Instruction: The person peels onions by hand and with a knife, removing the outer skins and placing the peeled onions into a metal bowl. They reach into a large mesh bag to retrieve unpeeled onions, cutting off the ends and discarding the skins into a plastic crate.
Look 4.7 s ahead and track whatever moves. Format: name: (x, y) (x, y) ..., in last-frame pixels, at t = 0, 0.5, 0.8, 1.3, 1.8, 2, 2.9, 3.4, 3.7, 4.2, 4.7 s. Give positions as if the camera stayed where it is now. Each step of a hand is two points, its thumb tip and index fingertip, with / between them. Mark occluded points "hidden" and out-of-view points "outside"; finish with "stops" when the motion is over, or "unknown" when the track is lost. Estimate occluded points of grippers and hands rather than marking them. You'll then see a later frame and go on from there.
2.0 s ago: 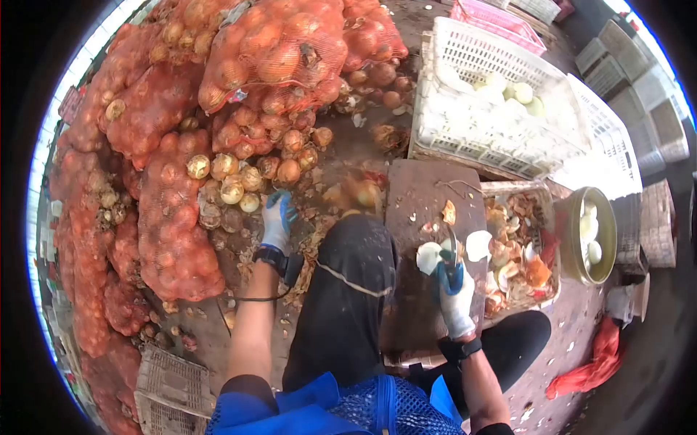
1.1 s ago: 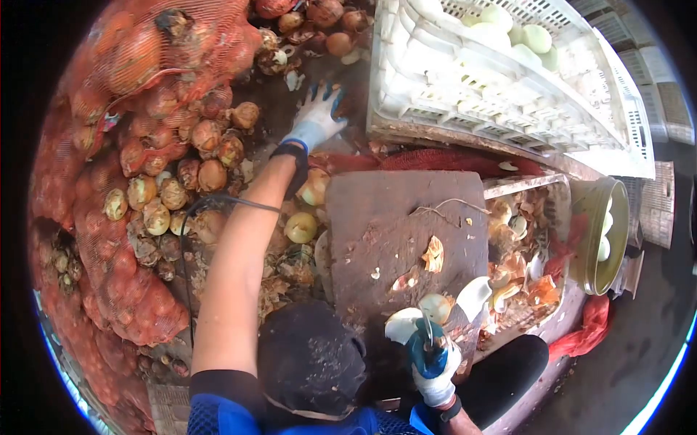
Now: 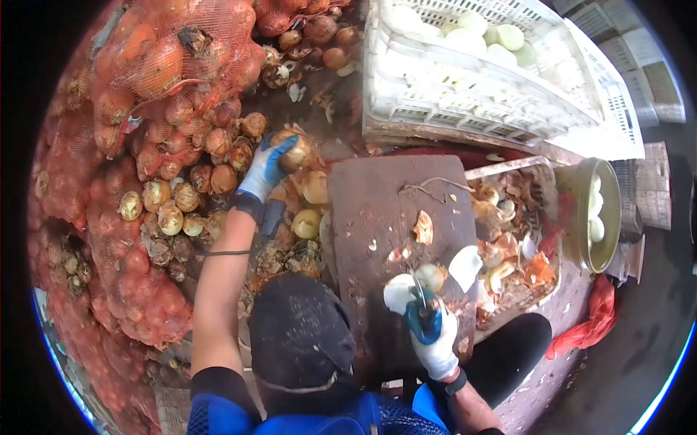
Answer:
curved peeling knife: (420, 294) (431, 301) (438, 306) (453, 317) (432, 268) (453, 270) (472, 304) (435, 336) (426, 320) (421, 303) (420, 319)
large brown onion: (291, 150) (300, 149) (402, 298) (409, 311) (408, 318) (411, 323) (408, 317) (399, 307) (398, 306) (405, 313) (400, 311)
white onion peel piece: (400, 293) (444, 266) hidden hidden hidden hidden hidden hidden hidden hidden hidden
left hand: (291, 137)/(290, 132) (266, 113)/(307, 102) (419, 307)/(412, 262) (404, 325)/(412, 287) (406, 330)/(415, 296) (408, 335)/(418, 301) (415, 331)/(405, 292) (407, 323)/(394, 283) (409, 323)/(393, 282) (407, 326)/(400, 292) (407, 326)/(391, 287)
right hand: (408, 308)/(414, 294) (432, 294)/(440, 279) (489, 295)/(514, 271) (440, 345)/(458, 302) (427, 286)/(432, 279) (442, 292)/(450, 280) (461, 323)/(473, 301) (427, 356)/(437, 347) (418, 347)/(428, 328) (408, 334)/(426, 306) (415, 345)/(430, 321)

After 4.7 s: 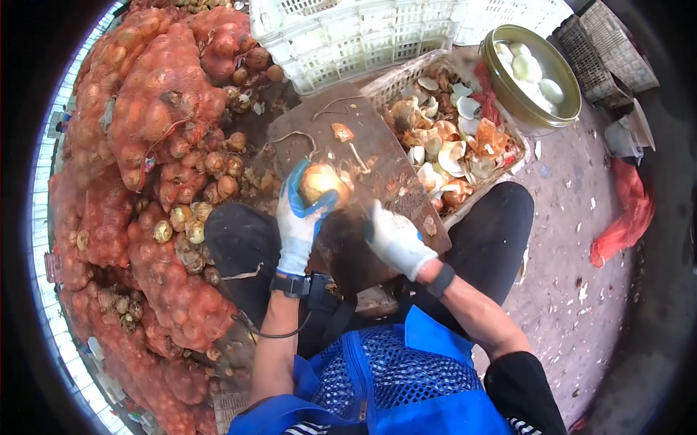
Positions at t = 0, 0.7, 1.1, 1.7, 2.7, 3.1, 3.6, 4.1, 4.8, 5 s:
curved peeling knife: (362, 202) (371, 223) (367, 219) (360, 205) (348, 198) (354, 200) (364, 203) (359, 211) (354, 245) (359, 223)
large brown onion: (322, 186) (330, 207) (328, 203) (333, 198) (330, 195) (330, 193) (317, 201) (316, 201) (314, 199) (313, 196)
left hand: (336, 198)/(305, 167) (333, 217)/(316, 186) (333, 216)/(314, 184) (347, 215)/(319, 175) (343, 215)/(320, 173) (342, 212)/(320, 169) (328, 211)/(297, 189) (328, 207)/(298, 190) (309, 199)/(292, 192) (309, 200)/(291, 193)
right hand: (371, 230)/(374, 203) (378, 246)/(386, 219) (374, 241)/(381, 222) (366, 229)/(372, 212) (363, 226)/(364, 197) (364, 221)/(364, 193) (369, 235)/(377, 229) (362, 241)/(368, 238) (358, 271)/(366, 262) (357, 261)/(366, 248)

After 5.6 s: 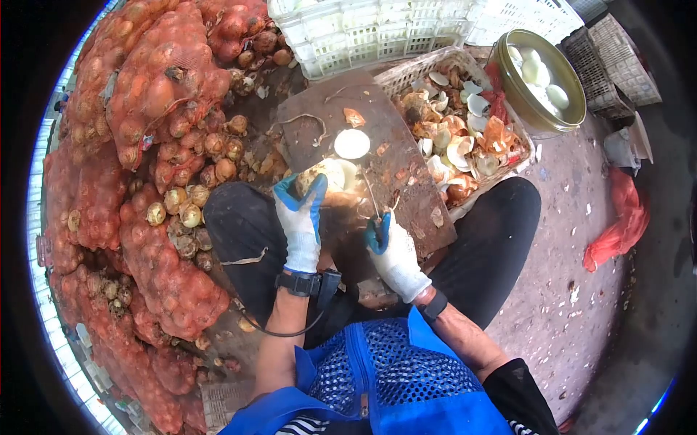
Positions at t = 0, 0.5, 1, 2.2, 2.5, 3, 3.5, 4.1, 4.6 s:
curved peeling knife: (372, 199) (367, 169) (343, 161) (422, 131) (402, 155) (396, 165) (404, 169) (408, 166) (410, 159)
large brown onion: (323, 181) (325, 180) (313, 187) (353, 205) (361, 203) (349, 193) (347, 196) (361, 195) (363, 207)
left hand: (313, 184)/(299, 177) (316, 184)/(301, 176) (323, 196)/(302, 173) (319, 210)/(351, 176) (323, 190)/(351, 157) (342, 192)/(331, 158) (325, 190)/(333, 160) (367, 198)/(335, 153) (353, 195)/(355, 164)
right hand: (366, 233)/(377, 219) (348, 188)/(367, 170) (340, 193)/(352, 174) (412, 168)/(414, 160) (395, 184)/(389, 177) (380, 187)/(374, 174) (391, 194)/(386, 181) (394, 195)/(381, 179) (405, 201)/(390, 193)

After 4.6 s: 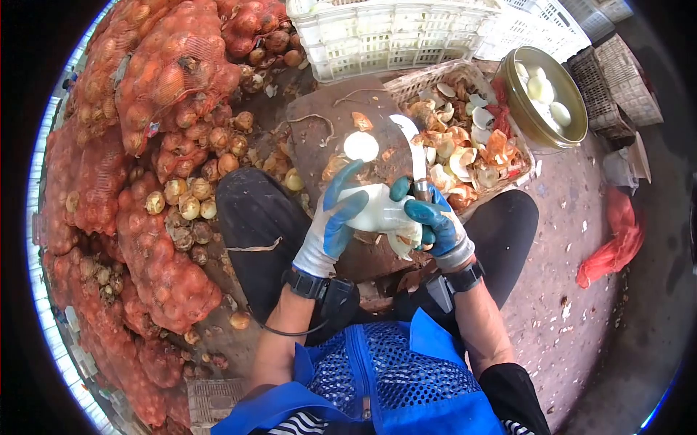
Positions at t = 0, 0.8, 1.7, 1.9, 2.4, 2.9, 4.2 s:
curved peeling knife: (418, 163) (436, 155) (434, 155) (454, 23) (391, 131) (367, 196) (367, 167)
large brown onion: (369, 208) (360, 196) (402, 173) (415, 23) hidden hidden hidden
small yellow onion: (294, 179) (294, 179) (294, 179) (294, 179) (294, 179) hidden (280, 177)
left hand: (360, 196)/(362, 166) (378, 209)/(328, 145) (335, 172)/(314, 143) (341, 176)/(327, 150) (363, 163)/(355, 139) (335, 158)/(366, 153) (283, 181)/(277, 172)
right hand: (412, 204)/(397, 196) (428, 179)/(426, 185) (438, 168)/(406, 168) (447, 38)/(431, 35) (389, 155)/(377, 155) (380, 243)/(359, 223) (364, 197)/(361, 187)

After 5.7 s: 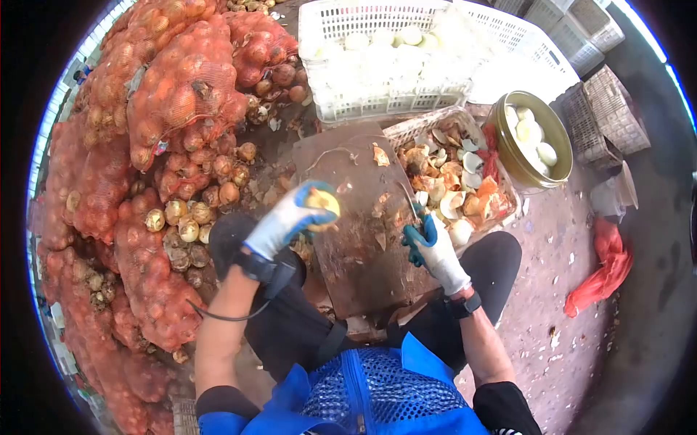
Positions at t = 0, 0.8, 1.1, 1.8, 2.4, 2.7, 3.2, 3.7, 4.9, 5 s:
curved peeling knife: (412, 204) (362, 214) (359, 214) (353, 209) (365, 229) (369, 238) (358, 231) (351, 224) stops
small yellow onion: (321, 207) (331, 201) (331, 202) (330, 204) (330, 212) (326, 219) (329, 218) (327, 219) (319, 223) (318, 223)
left hand: (328, 215)/(329, 193) (343, 215)/(325, 187) (343, 215)/(327, 188) (344, 217)/(326, 191) (330, 236)/(327, 199) (337, 231)/(326, 201) (344, 229)/(331, 198) (339, 229)/(327, 200) (329, 231)/(309, 216) (327, 230)/(309, 216)
right hand: (407, 232)/(409, 214) (361, 234)/(368, 227) (360, 234)/(364, 227) (356, 226)/(361, 208) (366, 249)/(372, 242) (370, 259)/(377, 248) (360, 256)/(367, 245) (354, 251)/(358, 233) (355, 259)/(360, 258) (353, 257)/(357, 257)

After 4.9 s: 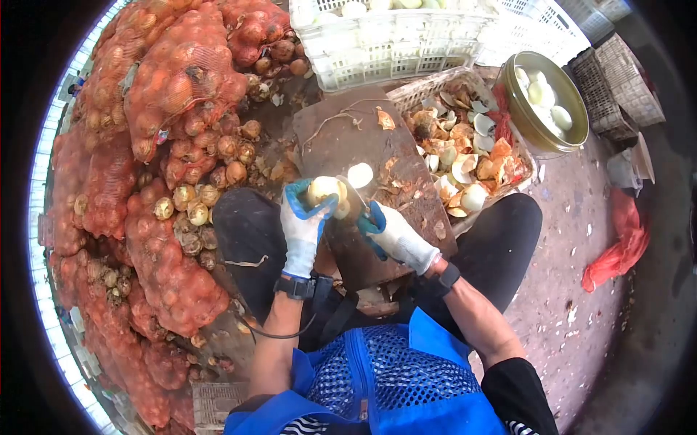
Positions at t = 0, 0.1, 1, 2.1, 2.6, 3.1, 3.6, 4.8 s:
curved peeling knife: (358, 196) (358, 196) (354, 209) (349, 160) (335, 168) (365, 170) (355, 177) (389, 168)
small yellow onion: (325, 192) (324, 192) (321, 189) (321, 189) (318, 193) (319, 193) (335, 195) (337, 200)
left hand: (333, 199)/(312, 186) (331, 199)/(311, 185) (318, 193)/(301, 186) (324, 193)/(304, 185) (325, 194)/(303, 184) (317, 190)/(306, 175) (328, 197)/(334, 177) (329, 192)/(338, 168)
right hand: (361, 227)/(366, 227) (359, 225)/(364, 225) (352, 240)/(358, 229) (341, 187)/(356, 176) (340, 196)/(350, 180) (360, 187)/(365, 172) (350, 206)/(354, 183) (377, 199)/(385, 178)

